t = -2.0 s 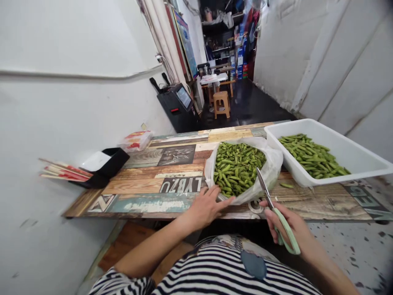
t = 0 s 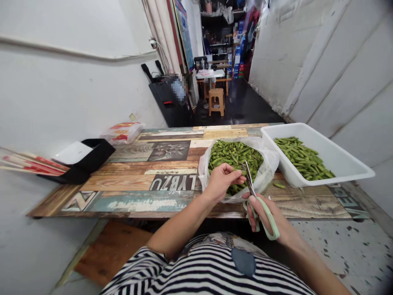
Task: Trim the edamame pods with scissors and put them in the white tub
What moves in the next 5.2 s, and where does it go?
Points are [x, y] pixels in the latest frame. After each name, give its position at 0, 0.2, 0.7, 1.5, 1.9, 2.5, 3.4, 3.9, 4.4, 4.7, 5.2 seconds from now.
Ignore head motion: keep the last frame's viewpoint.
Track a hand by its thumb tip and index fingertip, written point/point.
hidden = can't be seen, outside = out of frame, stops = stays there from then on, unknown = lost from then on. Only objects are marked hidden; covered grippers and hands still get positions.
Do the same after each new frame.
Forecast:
scissors with pale green handles: [254, 196] [253, 196] [255, 197] [255, 198] [253, 196] [255, 196] [253, 196] [252, 196] [262, 196] stops
handful of green edamame pods: [241, 173] [231, 169] [233, 169] [237, 168] [239, 173] [214, 156] [235, 171] [236, 173] [234, 168] [233, 165] [232, 162]
left hand: [244, 170]/[234, 172] [230, 163]/[224, 164] [238, 171]/[235, 171] [242, 171]/[237, 171] [243, 170]/[237, 172] [221, 158]/[220, 156] [242, 171]/[236, 175] [244, 172]/[236, 172] unknown
right hand: [248, 196]/[242, 202] [248, 194]/[245, 202] [251, 196]/[245, 198] [249, 200]/[246, 207] [250, 196]/[250, 213] [252, 195]/[246, 198] [247, 197]/[245, 203] [247, 195]/[245, 207] [257, 195]/[252, 198] [256, 196]/[251, 201] [254, 196]/[253, 205]

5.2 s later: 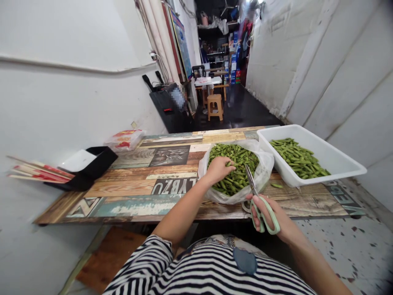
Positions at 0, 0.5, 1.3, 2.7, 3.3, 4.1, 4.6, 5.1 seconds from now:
scissors with pale green handles: [255, 195] [253, 195] [254, 194] [251, 197] [255, 195] [249, 193] [257, 203] [263, 203]
handful of green edamame pods: [230, 164] [231, 170] [228, 167] [229, 167] [230, 168] [229, 170] [273, 126] hidden
left hand: [236, 168]/[235, 167] [243, 173]/[236, 175] [233, 163]/[228, 164] [241, 174]/[236, 173] [242, 172]/[238, 174] [240, 171]/[234, 172] [284, 132]/[279, 129] [227, 161]/[228, 161]
right hand: [251, 195]/[250, 205] [246, 196]/[247, 204] [249, 192]/[247, 201] [243, 200]/[244, 208] [247, 194]/[246, 202] [241, 194]/[246, 208] [252, 203]/[247, 206] [258, 203]/[251, 202]

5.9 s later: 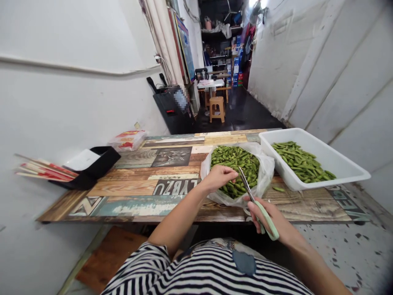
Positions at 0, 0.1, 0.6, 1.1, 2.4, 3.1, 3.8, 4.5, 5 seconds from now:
handful of green edamame pods: [237, 174] [238, 175] [240, 173] [241, 179] [238, 175] [236, 171] [225, 161] [233, 169] [238, 178]
left hand: [240, 175]/[237, 183] [241, 176]/[237, 184] [240, 171]/[237, 172] [241, 175]/[238, 175] [240, 172]/[237, 181] [242, 171]/[233, 175] [230, 163]/[231, 164] [238, 172]/[237, 171] [243, 181]/[241, 182]
right hand: [248, 203]/[242, 202] [247, 204]/[243, 204] [252, 197]/[246, 203] [247, 198]/[243, 205] [248, 199]/[247, 209] [249, 197]/[242, 203] [250, 200]/[244, 203] [250, 198]/[244, 204] [246, 199]/[252, 212]

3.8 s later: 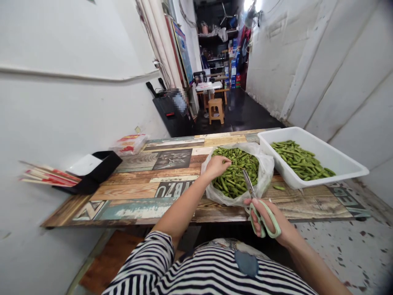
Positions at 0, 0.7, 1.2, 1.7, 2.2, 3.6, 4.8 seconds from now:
handful of green edamame pods: [225, 161] [233, 169] [238, 178] [240, 175] [228, 166] [238, 172] [234, 172]
left hand: [230, 163]/[231, 164] [238, 172]/[237, 170] [243, 181]/[241, 182] [242, 171]/[238, 173] [228, 164]/[224, 164] [242, 173]/[241, 173] [237, 169]/[231, 169]
right hand: [251, 198]/[245, 202] [250, 197]/[245, 203] [246, 197]/[253, 211] [249, 196]/[245, 207] [249, 195]/[245, 200] [250, 199]/[248, 204] [247, 196]/[245, 203]

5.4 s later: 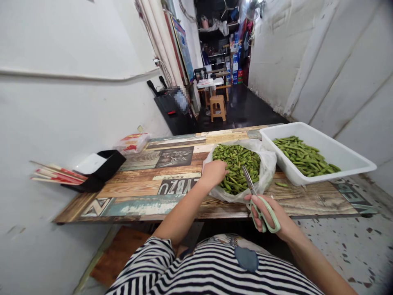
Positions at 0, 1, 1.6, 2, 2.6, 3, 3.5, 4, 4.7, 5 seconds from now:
handful of green edamame pods: hidden [234, 171] [233, 168] [231, 168] [227, 168] [224, 165] [233, 169] [231, 171] [237, 170] [241, 151]
left hand: [228, 172]/[224, 173] [239, 177]/[238, 176] [239, 171]/[236, 171] [240, 166]/[234, 167] [235, 165]/[229, 167] [224, 167]/[228, 164] [238, 172]/[236, 174] [240, 179]/[235, 184] [247, 171]/[239, 170] [255, 151]/[249, 150]
right hand: [249, 195]/[248, 202] [252, 195]/[254, 208] [252, 194]/[249, 201] [252, 192]/[244, 196] [250, 192]/[244, 198] [252, 194]/[246, 198] [250, 196]/[248, 203] [249, 202]/[247, 205] [251, 192]/[243, 197] [256, 192]/[247, 198]

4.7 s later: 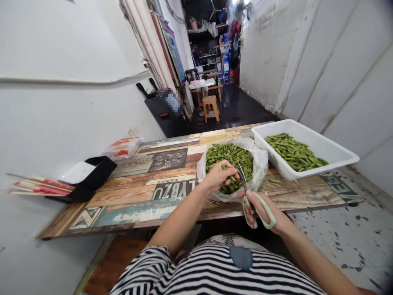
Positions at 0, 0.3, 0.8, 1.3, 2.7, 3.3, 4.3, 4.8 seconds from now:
scissors with pale green handles: [247, 193] [251, 193] [261, 195] [250, 195] [251, 192] [247, 195] stops
handful of green edamame pods: [230, 170] [233, 151] hidden hidden hidden hidden hidden hidden
left hand: [240, 170]/[232, 170] [247, 149]/[241, 149] [250, 153]/[250, 154] [233, 168]/[234, 170] [228, 173]/[229, 173] [236, 177]/[233, 180] [228, 166]/[225, 168] [226, 184]/[228, 186]
right hand: [245, 190]/[238, 196] [250, 190]/[242, 197] [259, 195]/[251, 199] [245, 195]/[243, 204] [246, 191]/[242, 195] [241, 196]/[241, 204] [240, 192]/[238, 198] [243, 193]/[240, 198]

